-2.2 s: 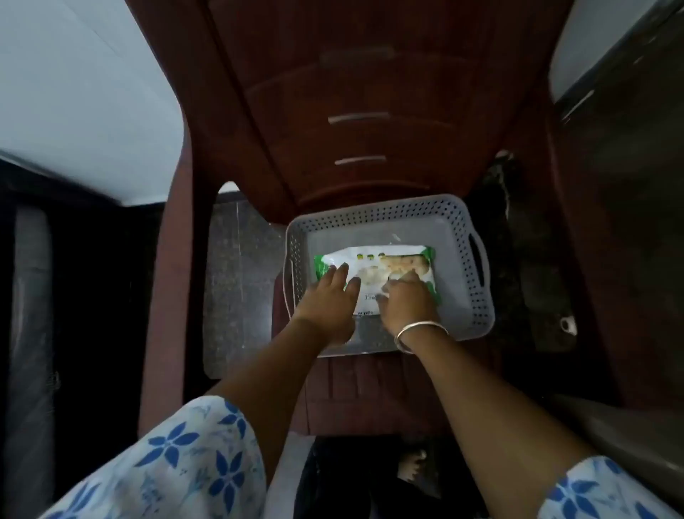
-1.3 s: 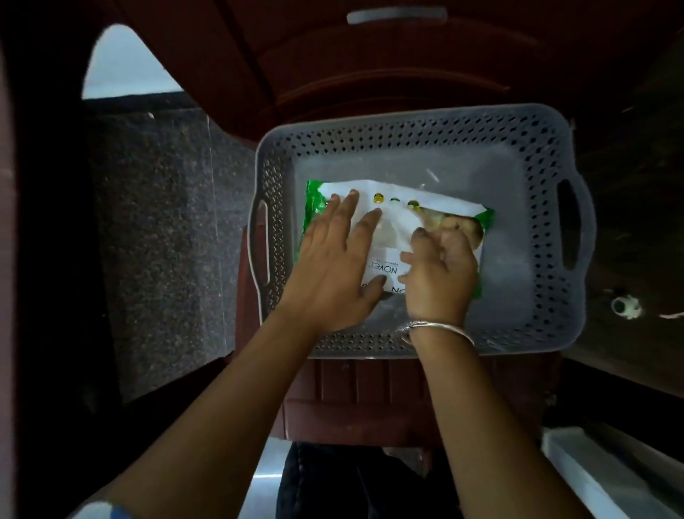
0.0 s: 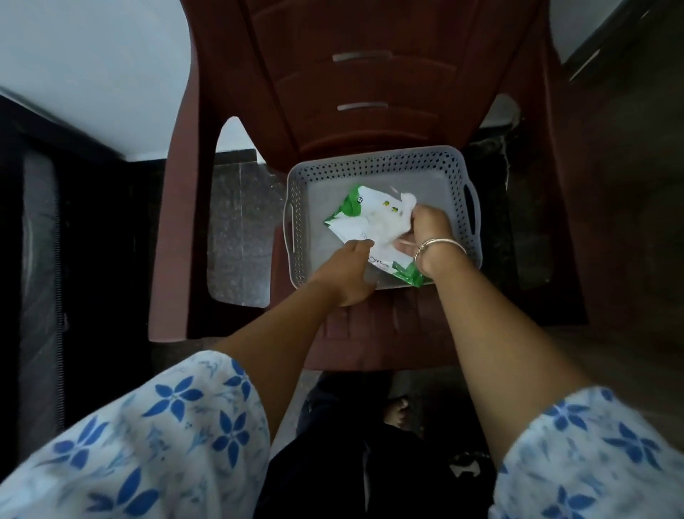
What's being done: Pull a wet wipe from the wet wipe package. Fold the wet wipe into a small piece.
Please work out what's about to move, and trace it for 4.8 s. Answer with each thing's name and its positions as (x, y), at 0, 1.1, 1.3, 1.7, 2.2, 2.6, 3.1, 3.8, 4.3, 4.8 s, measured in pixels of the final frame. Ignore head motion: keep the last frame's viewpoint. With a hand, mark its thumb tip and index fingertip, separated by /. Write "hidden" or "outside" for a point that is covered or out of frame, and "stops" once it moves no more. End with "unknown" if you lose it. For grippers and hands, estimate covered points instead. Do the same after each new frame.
white and green wet wipe package: (378, 232) (415, 239) (415, 239) (415, 239) hidden hidden hidden hidden hidden hidden
white wet wipe: (395, 220) (657, 321) outside hidden hidden hidden hidden hidden hidden hidden
left hand: (375, 281)/(369, 236) (652, 294)/outside outside unknown
right hand: (408, 219)/(395, 216) (667, 282)/outside outside unknown

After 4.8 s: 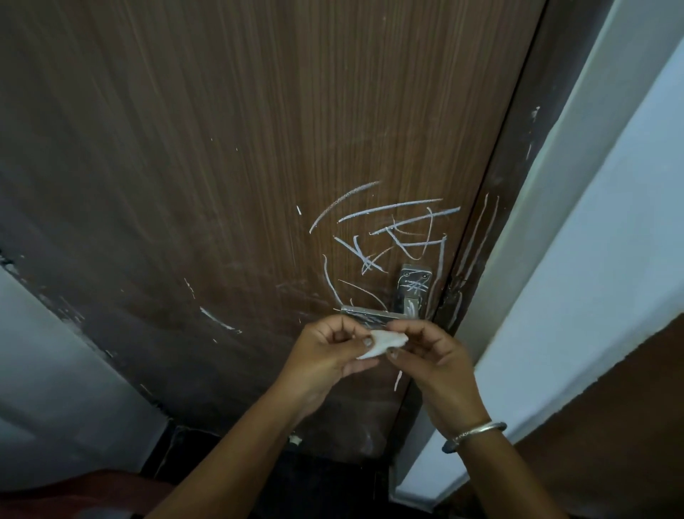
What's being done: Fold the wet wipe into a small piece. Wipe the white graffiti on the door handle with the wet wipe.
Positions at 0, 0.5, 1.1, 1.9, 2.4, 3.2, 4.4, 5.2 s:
white wet wipe: (382, 342) (419, 315) (399, 270) (411, 273) (432, 309) (432, 306) (394, 338) (376, 331)
left hand: (371, 341)/(370, 339) (373, 320)/(368, 305) (347, 324)/(354, 301) (343, 318)/(356, 303) (340, 318)/(354, 304) (338, 325)/(351, 302) (334, 329)/(351, 303) (371, 332)/(377, 327)
right hand: (381, 360)/(388, 326) (414, 314)/(420, 301) (407, 292)/(410, 267) (428, 289)/(422, 268) (433, 310)/(426, 294) (430, 305)/(429, 292) (395, 333)/(398, 321) (370, 336)/(375, 329)

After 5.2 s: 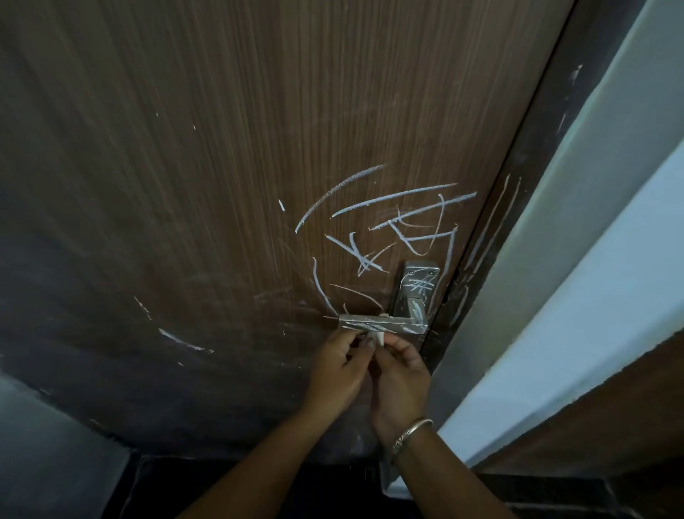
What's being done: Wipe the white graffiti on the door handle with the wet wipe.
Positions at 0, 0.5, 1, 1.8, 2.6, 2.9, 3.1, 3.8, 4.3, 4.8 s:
white wet wipe: (376, 338) (382, 317) (389, 329) (388, 302) (411, 281) (428, 295) (434, 291) (425, 275) (418, 276) (445, 285)
left hand: (372, 340)/(379, 334) (384, 323)/(383, 313) (379, 332)/(390, 319) (389, 293)/(398, 300) (414, 301)/(426, 265) (390, 306)/(406, 270) (369, 304)/(379, 281) (356, 319)/(366, 300) (365, 320)/(374, 303) (359, 319)/(367, 302)
right hand: (369, 343)/(374, 335) (401, 364)/(403, 348) (421, 334)/(417, 320) (435, 318)/(436, 304) (408, 302)/(425, 261) (429, 302)/(432, 278) (436, 293)/(442, 272) (432, 273)/(432, 278) (420, 276)/(424, 279) (440, 294)/(446, 278)

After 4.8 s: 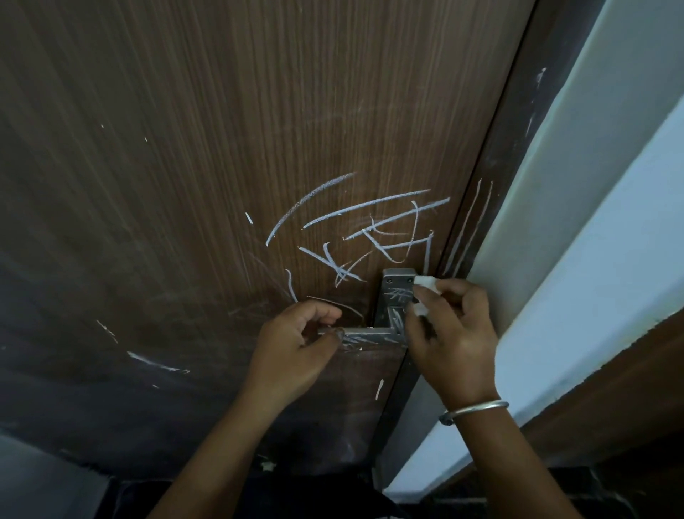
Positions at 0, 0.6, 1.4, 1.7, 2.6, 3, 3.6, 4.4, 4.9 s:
white wet wipe: (424, 291) (409, 292) (385, 295) (392, 299) (411, 311) (409, 326) (413, 309) (420, 324) (372, 322)
left hand: (338, 331)/(346, 313) (331, 330)/(338, 315) (341, 333)/(347, 320) (333, 335)/(339, 324) (339, 331)/(344, 319) (342, 335)/(348, 323) (330, 338)/(337, 323) (306, 322)/(324, 327) (297, 320)/(321, 329)
right hand: (420, 301)/(425, 284) (405, 301)/(405, 296) (386, 323)/(381, 316) (433, 324)/(419, 321) (424, 310)/(411, 301) (413, 318)/(412, 311) (419, 309)/(423, 297) (428, 325)/(437, 317) (367, 344)/(375, 331)

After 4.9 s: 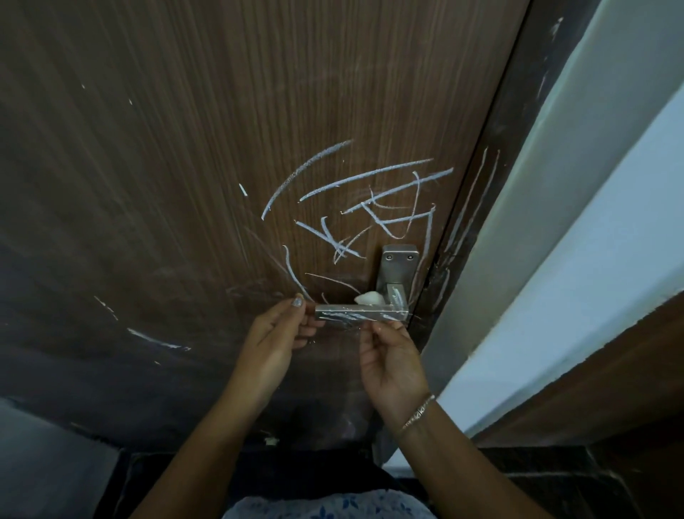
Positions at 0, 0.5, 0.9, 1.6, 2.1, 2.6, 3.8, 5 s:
white wet wipe: (371, 301) (380, 305) (392, 331) (385, 317) (387, 319) (397, 320) (395, 294) (375, 313)
left hand: (295, 297)/(319, 307) (276, 302)/(305, 315) (301, 301)/(322, 300) (315, 307)/(329, 305) (314, 308)/(328, 303) (312, 302)/(337, 315) (296, 292)/(325, 303) (296, 294)/(319, 300)
right hand: (366, 323)/(375, 309) (374, 319)/(387, 310) (391, 325)/(403, 322) (372, 315)/(387, 312) (378, 313)/(389, 312) (394, 313)/(400, 314) (407, 310)/(391, 303) (381, 334)/(379, 318)

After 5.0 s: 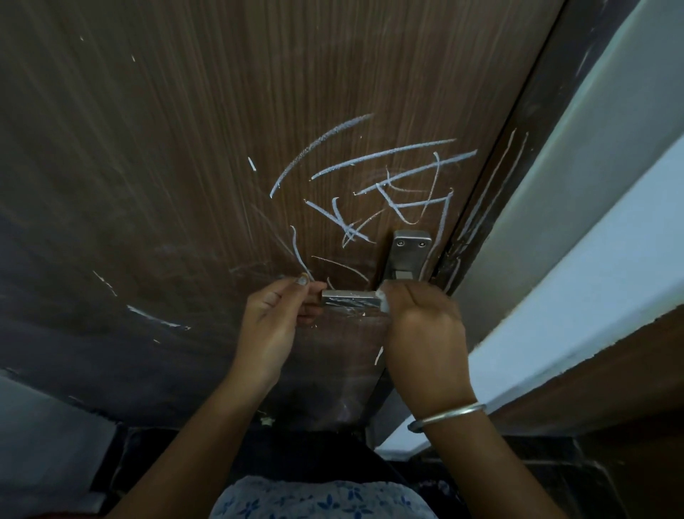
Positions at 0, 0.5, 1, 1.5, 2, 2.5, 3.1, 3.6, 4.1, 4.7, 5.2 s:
white wet wipe: (383, 299) (364, 300) (326, 301) (313, 302) (316, 302) (375, 298) (336, 304) (298, 309) (311, 307) (319, 327) (330, 312)
left hand: (302, 276)/(326, 283) (297, 277)/(322, 285) (287, 281)/(313, 283) (286, 281)/(315, 283) (283, 285)/(313, 283) (281, 287)/(311, 282) (286, 297)/(297, 288) (298, 305)/(304, 291) (313, 303)/(320, 286) (318, 312)/(321, 296) (298, 315)/(320, 275)
right hand: (388, 320)/(386, 304) (365, 310)/(362, 291) (330, 311)/(328, 292) (321, 306)/(316, 290) (328, 307)/(322, 288) (377, 306)/(373, 297) (302, 320)/(298, 315) (313, 317)/(311, 322) (326, 329)/(318, 323) (319, 338)/(327, 335) (319, 325)/(318, 303)

